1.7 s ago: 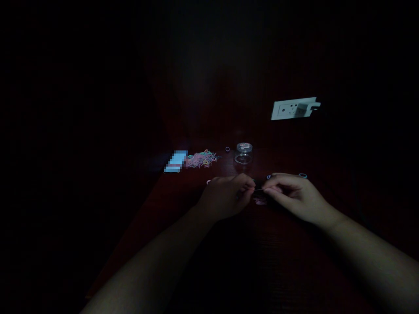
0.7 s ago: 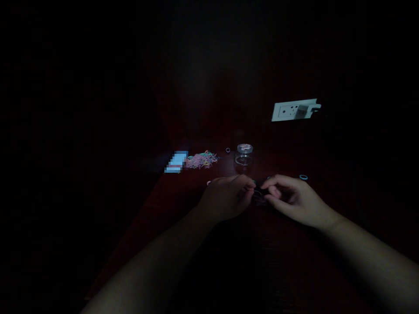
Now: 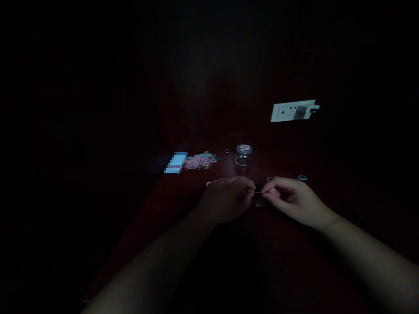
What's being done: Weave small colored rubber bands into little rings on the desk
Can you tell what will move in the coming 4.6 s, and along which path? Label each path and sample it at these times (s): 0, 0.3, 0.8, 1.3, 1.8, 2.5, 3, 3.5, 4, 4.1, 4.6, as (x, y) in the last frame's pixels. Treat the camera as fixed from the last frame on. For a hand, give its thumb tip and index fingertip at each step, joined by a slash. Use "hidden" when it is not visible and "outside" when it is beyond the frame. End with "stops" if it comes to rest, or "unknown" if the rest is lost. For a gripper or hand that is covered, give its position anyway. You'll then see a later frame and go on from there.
light purple rubber band: (259, 193) (258, 193) (257, 191) (258, 192) (257, 193) (257, 193) (258, 193) (290, 195) stops
right hand: (263, 195)/(263, 197) (262, 194)/(264, 196) (263, 194)/(264, 196) (263, 195)/(264, 197) (263, 195)/(263, 197) (263, 194)/(264, 197) (266, 192)/(267, 196) (293, 196)/(293, 197) stops

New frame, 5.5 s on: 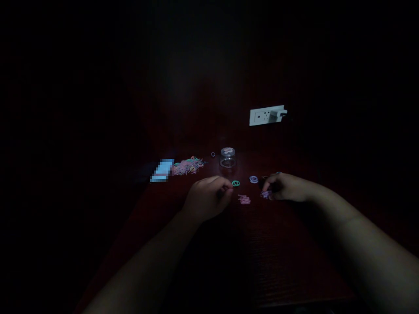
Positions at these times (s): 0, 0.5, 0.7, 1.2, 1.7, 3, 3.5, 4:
left hand: (230, 190)/(231, 190) (219, 182)/(221, 181) (189, 171)/(191, 170) (190, 179)/(195, 173) (191, 177)/(196, 171) (234, 189)/(235, 189) (238, 191)/(238, 187) (236, 189)/(236, 186)
right hand: (270, 199)/(264, 194) (268, 198)/(268, 197) (266, 193)/(266, 192) (259, 178)/(263, 184) (256, 175)/(260, 183) (246, 186)/(246, 189) (246, 190)/(246, 194) (251, 186)/(251, 188)

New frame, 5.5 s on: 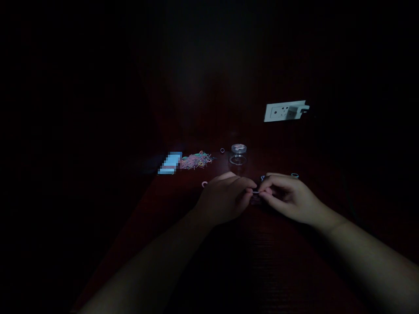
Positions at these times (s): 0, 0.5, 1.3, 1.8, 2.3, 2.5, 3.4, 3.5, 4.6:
pinkish purple rubber band: (256, 193) (255, 195) (255, 197) (255, 196) (255, 197) (255, 195) (283, 196) (282, 196) (279, 196)
left hand: (250, 192)/(254, 189) (248, 194)/(255, 185) (250, 197)/(250, 197) (250, 198)/(250, 198) (251, 196)/(250, 196) (250, 195)/(249, 195) (245, 195)/(243, 195) stops
right hand: (260, 195)/(261, 197) (259, 195)/(260, 198) (259, 199)/(262, 201) (259, 198)/(262, 201) (258, 202)/(261, 203) (259, 200)/(262, 202) (286, 195)/(286, 197) (285, 196)/(286, 198) (284, 202)/(278, 196)

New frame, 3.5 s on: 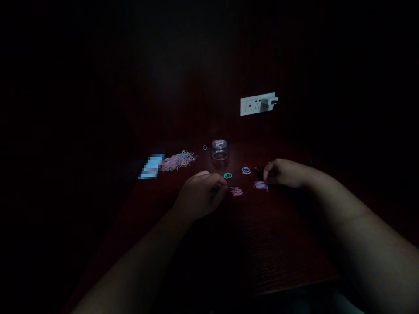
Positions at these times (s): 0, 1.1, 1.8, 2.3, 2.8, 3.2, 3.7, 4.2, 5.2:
left hand: (225, 187)/(225, 187) (224, 185)/(222, 187) (199, 168)/(200, 171) (175, 180)/(177, 175) (181, 175)/(182, 170) (181, 172)/(182, 167) (182, 168)/(186, 165) (181, 169)/(186, 167) (179, 166)/(181, 165)
right hand: (265, 183)/(266, 184) (265, 189)/(259, 184) (263, 189)/(262, 187) (250, 173)/(257, 176) (247, 171)/(252, 174) stops

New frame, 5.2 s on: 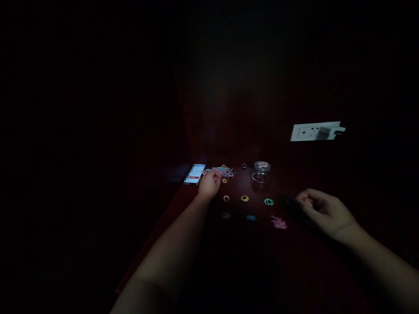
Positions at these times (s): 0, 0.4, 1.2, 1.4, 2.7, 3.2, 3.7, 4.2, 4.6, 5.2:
yellow rubber band: (225, 181) (225, 181) (226, 180) (229, 181) (270, 203) (274, 210) (272, 210) (271, 209) (267, 205) (244, 193)
left hand: (218, 179)/(220, 178) (218, 180)/(221, 179) (223, 179)/(223, 180) (221, 176)/(222, 175) (267, 206)/(267, 205) (270, 211)/(270, 208) (267, 210)/(267, 210) (268, 211)/(267, 209) (262, 205)/(261, 204) (243, 194)/(242, 195)
right hand: (296, 202)/(299, 206) (295, 204)/(298, 206) (295, 204)/(298, 207) (295, 204)/(299, 207) (271, 208)/(268, 208) (273, 210)/(273, 214) (276, 211)/(273, 213) (276, 212)/(273, 212) (277, 209)/(274, 207) (282, 204)/(281, 204)

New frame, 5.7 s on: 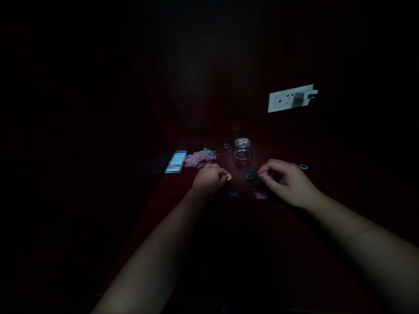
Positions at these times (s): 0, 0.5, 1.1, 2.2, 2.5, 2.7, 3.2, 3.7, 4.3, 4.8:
thin pale rubber band: hidden hidden hidden hidden hidden hidden hidden (220, 164) (252, 182) (252, 183)
left hand: (227, 176)/(227, 176) (225, 176)/(228, 175) (222, 174)/(226, 173) (200, 170)/(205, 164) (200, 171)/(206, 166) (200, 171)/(205, 165) (198, 166)/(204, 161) (214, 164)/(214, 165) (247, 184)/(245, 183) (246, 183)/(246, 182)
right hand: (261, 176)/(259, 178) (265, 172)/(263, 175) (285, 156)/(279, 158) (281, 160)/(276, 160) (280, 160)/(276, 161) (280, 160)/(276, 161) (279, 161)/(274, 162) (275, 164)/(270, 166) (257, 185)/(254, 185) (258, 183)/(259, 187)

